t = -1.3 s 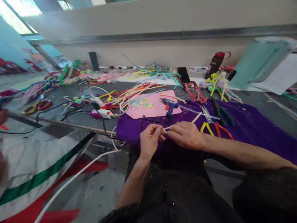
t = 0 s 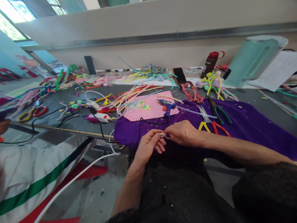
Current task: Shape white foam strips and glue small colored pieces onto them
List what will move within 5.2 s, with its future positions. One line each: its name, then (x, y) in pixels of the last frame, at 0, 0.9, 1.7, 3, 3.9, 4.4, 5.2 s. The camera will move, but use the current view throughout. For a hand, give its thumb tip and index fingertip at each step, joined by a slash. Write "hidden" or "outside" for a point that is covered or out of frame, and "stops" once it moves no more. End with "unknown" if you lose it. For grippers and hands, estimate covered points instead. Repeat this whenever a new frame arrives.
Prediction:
white fuzzy strip with coiled end: (164, 134) hidden (169, 143) (168, 159) (158, 168) (161, 168) (164, 169)
left hand: (160, 134)/(163, 133) (168, 143)/(167, 154) (157, 139)/(164, 144) (155, 134)/(156, 138) (167, 138)/(166, 141) (165, 137)/(169, 140) (168, 137)/(170, 140)
right hand: (170, 135)/(168, 135) (170, 144)/(170, 144) (173, 140)/(168, 144) (170, 147)/(171, 151) (166, 135)/(167, 137) (165, 134)/(167, 136) (167, 136)/(163, 135)

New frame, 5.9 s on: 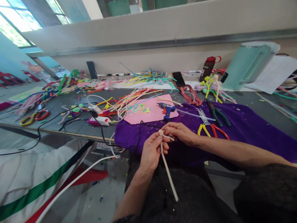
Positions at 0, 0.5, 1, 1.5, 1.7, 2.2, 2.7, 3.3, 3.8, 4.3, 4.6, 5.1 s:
white fuzzy strip with coiled end: (166, 164) (163, 162) (166, 145) (173, 167) (152, 187) (165, 179) (177, 171) (174, 163) (170, 162) (160, 157) (161, 158) (168, 153)
left hand: (163, 136)/(165, 136) (164, 138)/(162, 131) (165, 147)/(164, 149) (171, 164)/(168, 169) (170, 161)/(172, 168) (167, 157)/(168, 167) (173, 165)/(172, 179) (170, 157)/(164, 169) (168, 151)/(164, 164) (162, 144)/(164, 154) (163, 144)/(167, 149) (160, 144)/(160, 142)
right hand: (166, 129)/(162, 132) (164, 138)/(163, 139) (164, 150)/(164, 146) (171, 162)/(175, 164) (170, 158)/(174, 162) (171, 156)/(173, 159) (169, 162)/(177, 163) (168, 151)/(177, 156) (166, 146)/(174, 152) (165, 144)/(163, 143) (165, 141)/(164, 142) (165, 147)/(164, 148)

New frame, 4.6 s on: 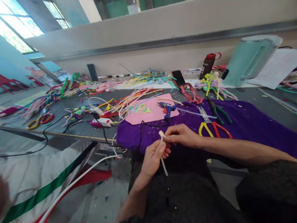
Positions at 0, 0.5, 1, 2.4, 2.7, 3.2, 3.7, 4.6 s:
white fuzzy strip with coiled end: (162, 157) (169, 152) (174, 158) (197, 154) (196, 144) (191, 136) (168, 122) (167, 142)
left hand: (164, 143)/(168, 148) (161, 143)/(161, 141) (162, 144)/(163, 140) (165, 147)/(164, 149) (166, 145)/(165, 145) (163, 143)/(163, 148) (165, 146)/(165, 146) (162, 141)/(163, 145)
right hand: (166, 140)/(165, 142) (166, 146)/(165, 147) (167, 147)/(166, 148) (167, 146)/(169, 149) (166, 143)/(170, 146) (169, 147)/(165, 145) (168, 142)/(170, 145) (170, 140)/(164, 134)

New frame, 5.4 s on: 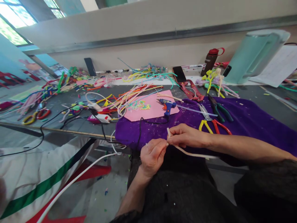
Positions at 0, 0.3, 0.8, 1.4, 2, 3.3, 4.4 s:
white fuzzy strip with coiled end: (187, 153) (184, 153) (192, 160) (186, 119) (176, 120) (191, 153) (195, 167)
left hand: (165, 147)/(168, 145) (163, 140)/(166, 141) (163, 140)/(163, 144) (166, 143)/(166, 144) (164, 139)/(164, 140) (169, 145)/(169, 146) (167, 147)/(167, 147)
right hand: (168, 142)/(174, 145) (166, 140)/(173, 142) (171, 142)/(165, 135) (170, 142)/(171, 147) (167, 136)/(171, 145) (172, 143)/(172, 144) (172, 148)/(170, 146)

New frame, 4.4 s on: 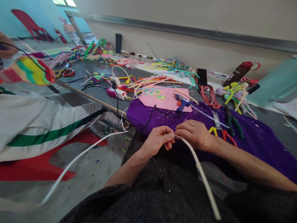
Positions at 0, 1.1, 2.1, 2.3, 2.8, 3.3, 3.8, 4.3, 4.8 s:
white fuzzy strip with coiled end: (197, 161) (191, 114) (178, 130) (178, 129) (177, 130) (175, 131) stops
left hand: (175, 135)/(173, 137) (171, 124)/(171, 129) (171, 122)/(173, 126) (176, 127)/(176, 128) (174, 128)/(174, 127) (172, 126)/(171, 129) (174, 128)/(173, 133) (175, 129)/(172, 133) (172, 128)/(172, 127)
right hand: (179, 138)/(177, 137) (179, 125)/(181, 136) (178, 130)/(180, 135) (179, 130)/(179, 135) (178, 129)/(178, 135) stops

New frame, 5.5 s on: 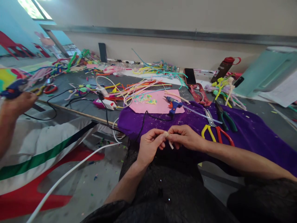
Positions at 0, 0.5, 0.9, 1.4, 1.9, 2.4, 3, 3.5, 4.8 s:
white fuzzy strip with coiled end: (168, 139) (171, 138) (172, 144) (171, 143) (169, 145) (173, 138) (199, 156) (194, 165) (170, 116)
left hand: (166, 136)/(165, 135) (166, 135)/(166, 137) (169, 145)/(167, 146) (168, 141)/(166, 146) (167, 145)/(166, 147) (167, 147)/(168, 148) (167, 141)/(166, 143) (169, 143)/(167, 144) (166, 143)/(164, 145)
right hand: (168, 136)/(169, 142) (174, 138)/(168, 138) (174, 143)/(170, 144) (173, 143)/(168, 142) (173, 147)/(169, 146) (172, 143)/(174, 145) (175, 132)/(169, 129) (174, 145)/(170, 143) (171, 144)/(167, 141)

